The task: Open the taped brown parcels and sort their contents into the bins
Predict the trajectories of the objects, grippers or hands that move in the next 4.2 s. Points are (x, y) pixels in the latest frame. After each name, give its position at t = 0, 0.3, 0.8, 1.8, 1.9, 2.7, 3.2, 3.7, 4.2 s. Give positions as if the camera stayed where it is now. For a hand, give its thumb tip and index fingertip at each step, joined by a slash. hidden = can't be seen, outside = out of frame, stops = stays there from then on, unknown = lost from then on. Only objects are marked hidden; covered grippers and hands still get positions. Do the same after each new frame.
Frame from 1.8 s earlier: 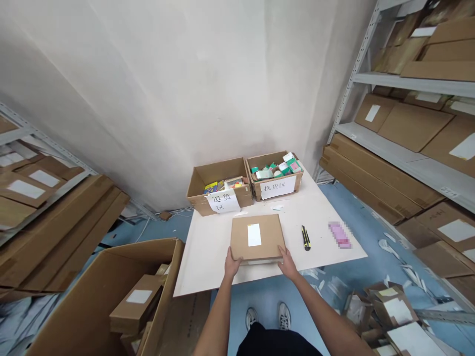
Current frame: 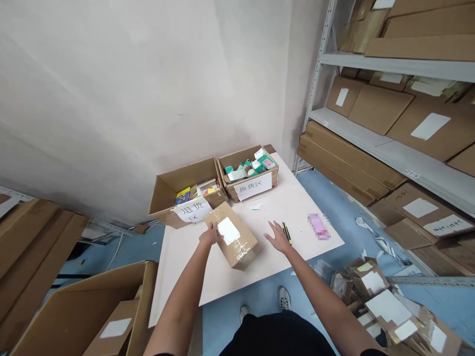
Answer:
black and yellow utility knife: (286, 233) (287, 234) (275, 224) (223, 217) (222, 217) (256, 256) (255, 231) (260, 228) (264, 225)
left hand: (223, 236)/(217, 222) (223, 237)/(215, 222) (224, 237)/(218, 223) (234, 236)/(224, 221) (233, 237)/(224, 221) (229, 236)/(223, 221) (225, 241)/(217, 226) (234, 245)/(222, 242) (242, 233)/(236, 223)
right hand: (266, 235)/(270, 222) (289, 237)/(294, 231) (273, 229)/(276, 225) (223, 223)/(222, 214) (224, 224)/(222, 215) (262, 264)/(256, 254) (249, 241)/(258, 225) unknown

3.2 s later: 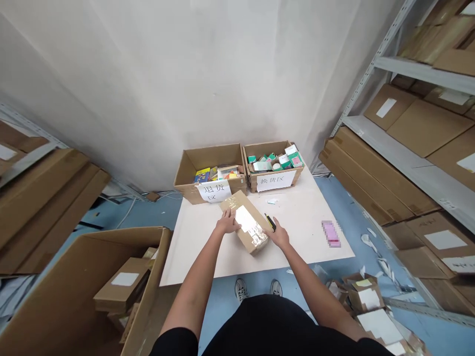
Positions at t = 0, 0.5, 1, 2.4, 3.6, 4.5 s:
taped brown cardboard parcel: (247, 222) (243, 224) (243, 222) (246, 225) (235, 225) (225, 225)
black and yellow utility knife: (271, 222) (276, 221) (282, 219) (278, 223) (260, 217) (257, 205)
left hand: (241, 225)/(235, 210) (250, 231)/(237, 225) (259, 222)/(254, 211) (236, 220)/(232, 212) (235, 239)/(227, 233) (234, 219)/(226, 212)

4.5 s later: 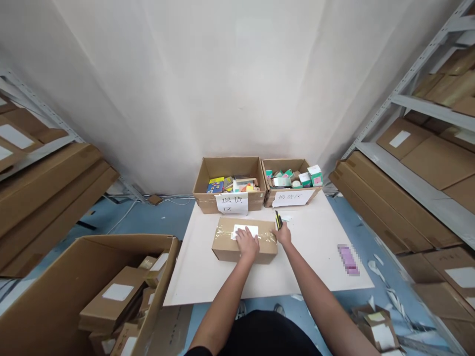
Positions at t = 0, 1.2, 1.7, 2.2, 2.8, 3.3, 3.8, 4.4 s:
taped brown cardboard parcel: (244, 240) (245, 240) (246, 240) (270, 243) (249, 237) (234, 244) (255, 241) (254, 243)
black and yellow utility knife: (278, 222) (281, 248) (281, 249) (297, 229) (273, 252) (262, 258) (274, 261) (269, 256)
left hand: (254, 234)/(245, 226) (259, 239)/(256, 226) (236, 229)/(234, 222) (262, 259)/(259, 251) (230, 238)/(231, 234) (220, 254)/(214, 249) (242, 256)/(237, 252) (251, 233)/(245, 219)
right hand: (272, 230)/(279, 226) (282, 254)/(280, 247) (274, 249)/(287, 243) (293, 224)/(293, 231) (274, 241)/(268, 244) (261, 247)/(261, 256) (274, 251)/(270, 252) (265, 246)/(266, 248)

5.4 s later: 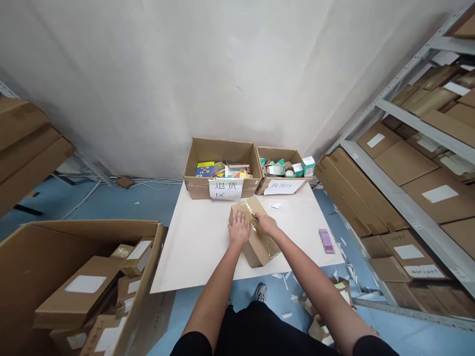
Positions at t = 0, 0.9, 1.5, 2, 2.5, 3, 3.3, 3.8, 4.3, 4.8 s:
taped brown cardboard parcel: (256, 233) (257, 228) (259, 223) (258, 224) (258, 225) (258, 224) (262, 225) (263, 222) (253, 222) (252, 230)
black and yellow utility knife: (255, 219) (286, 232) (290, 210) (287, 221) (286, 222) (288, 229) (284, 223) (280, 209) (268, 205) (276, 220)
left hand: (248, 221)/(243, 211) (248, 220)/(240, 211) (257, 226)/(245, 224) (267, 217)/(259, 208) (267, 217)/(259, 208) (268, 216)/(259, 207) (246, 224)/(238, 216) (249, 230)/(243, 221) (263, 241)/(252, 240) (258, 226)/(248, 217)
right hand: (257, 224)/(254, 217) (278, 235)/(290, 226) (293, 211)/(292, 206) (293, 224)/(290, 218) (293, 225)/(289, 219) (296, 234)/(292, 226) (284, 229)/(292, 219) (276, 214)/(286, 204) (264, 218)/(273, 199) (274, 229)/(280, 216)

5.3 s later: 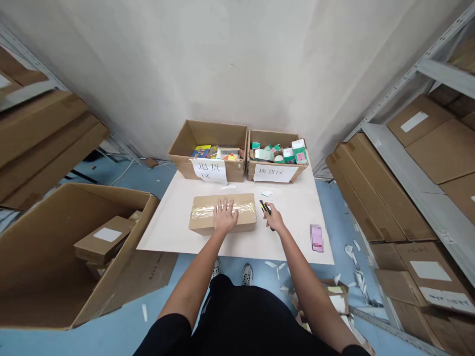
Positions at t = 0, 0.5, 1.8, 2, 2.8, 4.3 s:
taped brown cardboard parcel: (222, 214) (223, 213) (222, 211) (222, 212) (223, 205) (207, 205)
black and yellow utility knife: (266, 210) (259, 210) (274, 234) stops
left hand: (237, 210)/(232, 199) (237, 210)/(232, 199) (227, 212)/(224, 201) (226, 212)/(224, 200) (216, 206)/(208, 191) (187, 203)/(189, 209)
right hand: (265, 212)/(265, 203) (260, 213)/(259, 206) (285, 233)/(292, 235) (279, 233)/(287, 230) (236, 203)/(250, 190) (208, 205)/(228, 195)

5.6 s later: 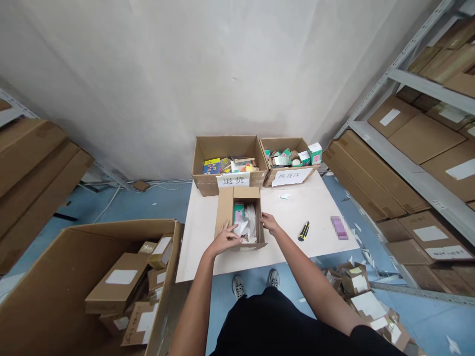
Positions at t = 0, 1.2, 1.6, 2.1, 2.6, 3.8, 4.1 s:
taped brown cardboard parcel: (241, 219) (230, 225) (233, 232) (236, 226) (232, 225) (206, 228) (207, 230)
small green and white product box: (239, 212) (239, 212) (239, 212) (223, 219) (226, 227) (262, 230) (267, 232)
left hand: (242, 240)/(241, 239) (235, 262)/(233, 254) (225, 236)/(217, 223) (228, 241)/(221, 224) (222, 237)/(217, 222) (187, 241)/(188, 224) (186, 232)/(182, 217)
right hand: (258, 219)/(256, 215) (231, 205)/(224, 191) (229, 207)/(224, 198) (222, 224)/(221, 213) (223, 230)/(226, 220) (263, 228)/(262, 213) (268, 234)/(275, 218)

